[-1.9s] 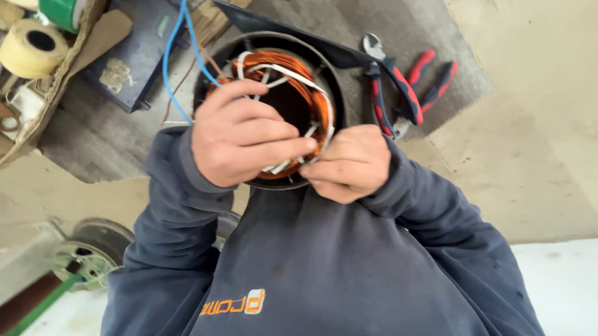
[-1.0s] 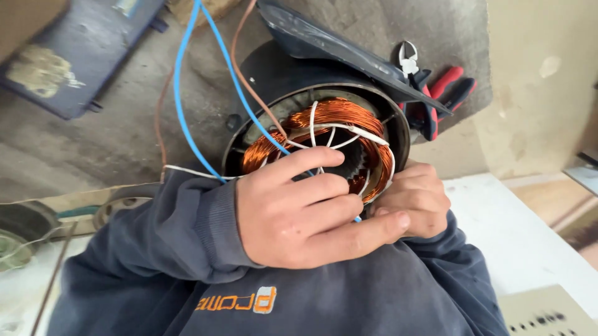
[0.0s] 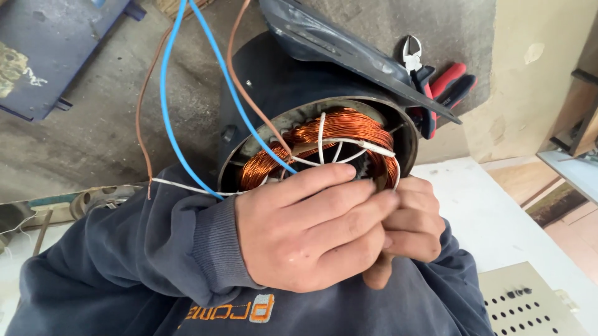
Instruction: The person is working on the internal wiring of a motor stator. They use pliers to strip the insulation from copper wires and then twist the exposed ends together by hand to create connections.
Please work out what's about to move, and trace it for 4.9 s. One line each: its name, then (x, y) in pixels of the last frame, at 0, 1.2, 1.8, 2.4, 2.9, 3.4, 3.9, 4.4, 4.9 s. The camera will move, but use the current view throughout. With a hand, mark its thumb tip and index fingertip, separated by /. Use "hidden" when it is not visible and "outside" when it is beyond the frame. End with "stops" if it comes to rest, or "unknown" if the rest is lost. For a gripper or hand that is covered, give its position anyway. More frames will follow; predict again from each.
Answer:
blue insulated wire: (230, 84) (222, 75) (214, 91) (228, 162) (291, 212) (263, 190) (255, 168) (257, 178) (269, 184)
white-sleeved copper lead wire: hidden hidden hidden hidden (367, 263) (348, 261) (345, 250) (347, 250) (354, 239)
left hand: (368, 236)/(372, 219) (353, 231)/(361, 210) (343, 246)/(367, 232) (356, 263)/(379, 267) (359, 246)/(384, 251) (334, 235)/(356, 234) (329, 243)/(358, 240) (344, 254)/(360, 255) (348, 245)/(355, 241)
right hand: (372, 283)/(384, 232) (413, 274)/(429, 238) (361, 243)/(366, 247) (399, 242)/(414, 250) (379, 256)/(390, 247) (370, 255)/(355, 229) (352, 241)/(346, 221) (348, 236)/(354, 224) (351, 239)/(372, 234)

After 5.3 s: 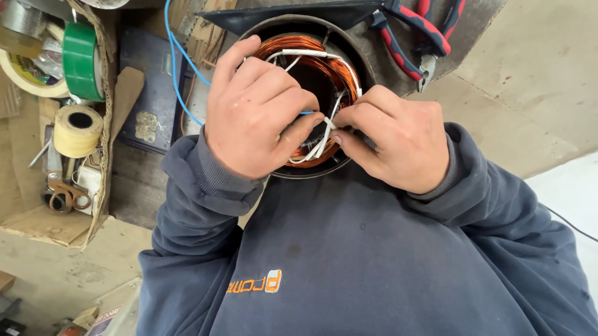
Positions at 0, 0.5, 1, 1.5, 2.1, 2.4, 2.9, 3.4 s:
blue insulated wire: (191, 63) (190, 62) (190, 60) (191, 62) (187, 62) (184, 65) (185, 61) (181, 54)
right hand: (337, 133)/(341, 121) (335, 133)/(336, 121) (328, 144)/(327, 119) (330, 135)/(329, 119) (323, 139)/(327, 117) (324, 139)/(326, 121) (314, 133)/(323, 121) (319, 132)/(327, 121)

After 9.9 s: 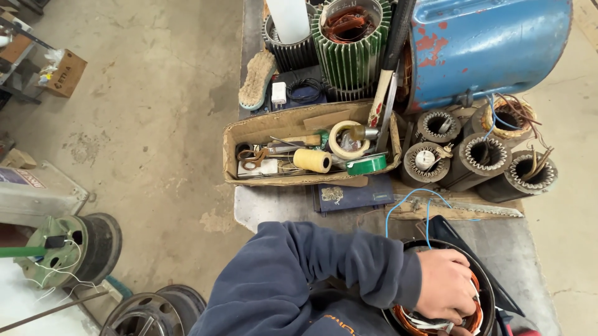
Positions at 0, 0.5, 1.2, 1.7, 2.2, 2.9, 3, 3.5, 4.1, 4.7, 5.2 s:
blue insulated wire: (429, 219) (410, 225) (454, 230) (458, 233) (462, 236) (452, 229) (451, 229) (452, 231) (454, 232) (450, 232) (450, 233)
white-sleeved copper lead wire: hidden (453, 330) (464, 322) (463, 324) (464, 322) (451, 324) (452, 322) (450, 325) (455, 320) (451, 323) (451, 324)
left hand: (459, 323)/(460, 312) (452, 319)/(447, 310) (464, 316)/(470, 311) (461, 316)/(472, 311) (460, 315)/(472, 313) (455, 314)/(467, 314) (455, 314)/(466, 312) (457, 314)/(469, 313) (454, 310)/(469, 313) (451, 306)/(463, 309) (452, 312)/(462, 312)

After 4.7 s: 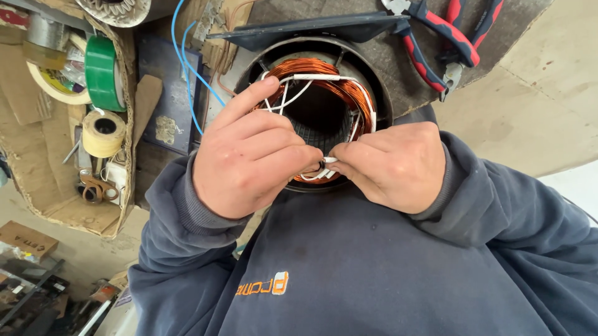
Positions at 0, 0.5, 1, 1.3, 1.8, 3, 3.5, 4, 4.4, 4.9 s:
blue insulated wire: (202, 80) (206, 82) (198, 90) (197, 89) (201, 74) (182, 95) (186, 94) (195, 87) (196, 93) (205, 87)
white-sleeved copper lead wire: (330, 160) (328, 165) (324, 157) (322, 155) hidden (309, 163) (323, 159) (321, 159) (318, 156) (315, 164)
left hand: (303, 160)/(312, 154) (310, 165)/(316, 156) (298, 157)/(310, 151) (297, 157)/(308, 152) (314, 169)/(303, 161) (291, 162)/(297, 138) (297, 167)/(306, 154) (297, 161)/(308, 153) (290, 157)/(302, 142) (294, 158)/(299, 145)
right hand: (334, 169)/(342, 157) (331, 174)/(336, 157) (327, 163)/(330, 157) (326, 162)/(328, 149) (335, 166)/(324, 149) (316, 160)/(311, 151) (327, 163)/(330, 144) (325, 161)/(323, 148) (319, 164)/(319, 147) (326, 161)/(321, 150)

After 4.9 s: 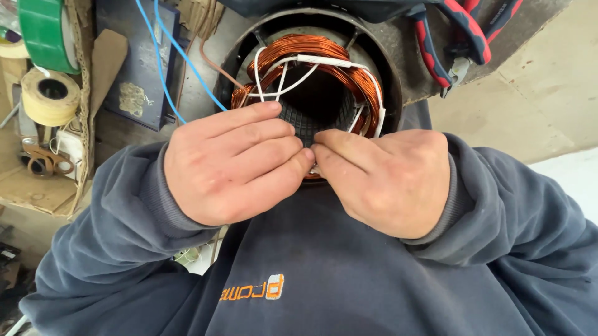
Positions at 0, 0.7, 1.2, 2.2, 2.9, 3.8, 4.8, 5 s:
white-sleeved copper lead wire: (315, 166) (321, 159) (325, 158) stops
left hand: (296, 163)/(304, 149) (295, 160)/(302, 148) (297, 156)/(304, 146) (294, 157)/(302, 146) (300, 151)/(305, 140) (300, 148)/(302, 142) (304, 149)/(308, 137) (304, 151)/(309, 138)
right hand: (327, 164)/(323, 151) (320, 167)/(324, 153) (326, 165)/(332, 151) (329, 163)/(324, 145) (318, 167)/(326, 148) (343, 160)/(339, 145) (323, 163)/(333, 143) (324, 163)/(332, 143)

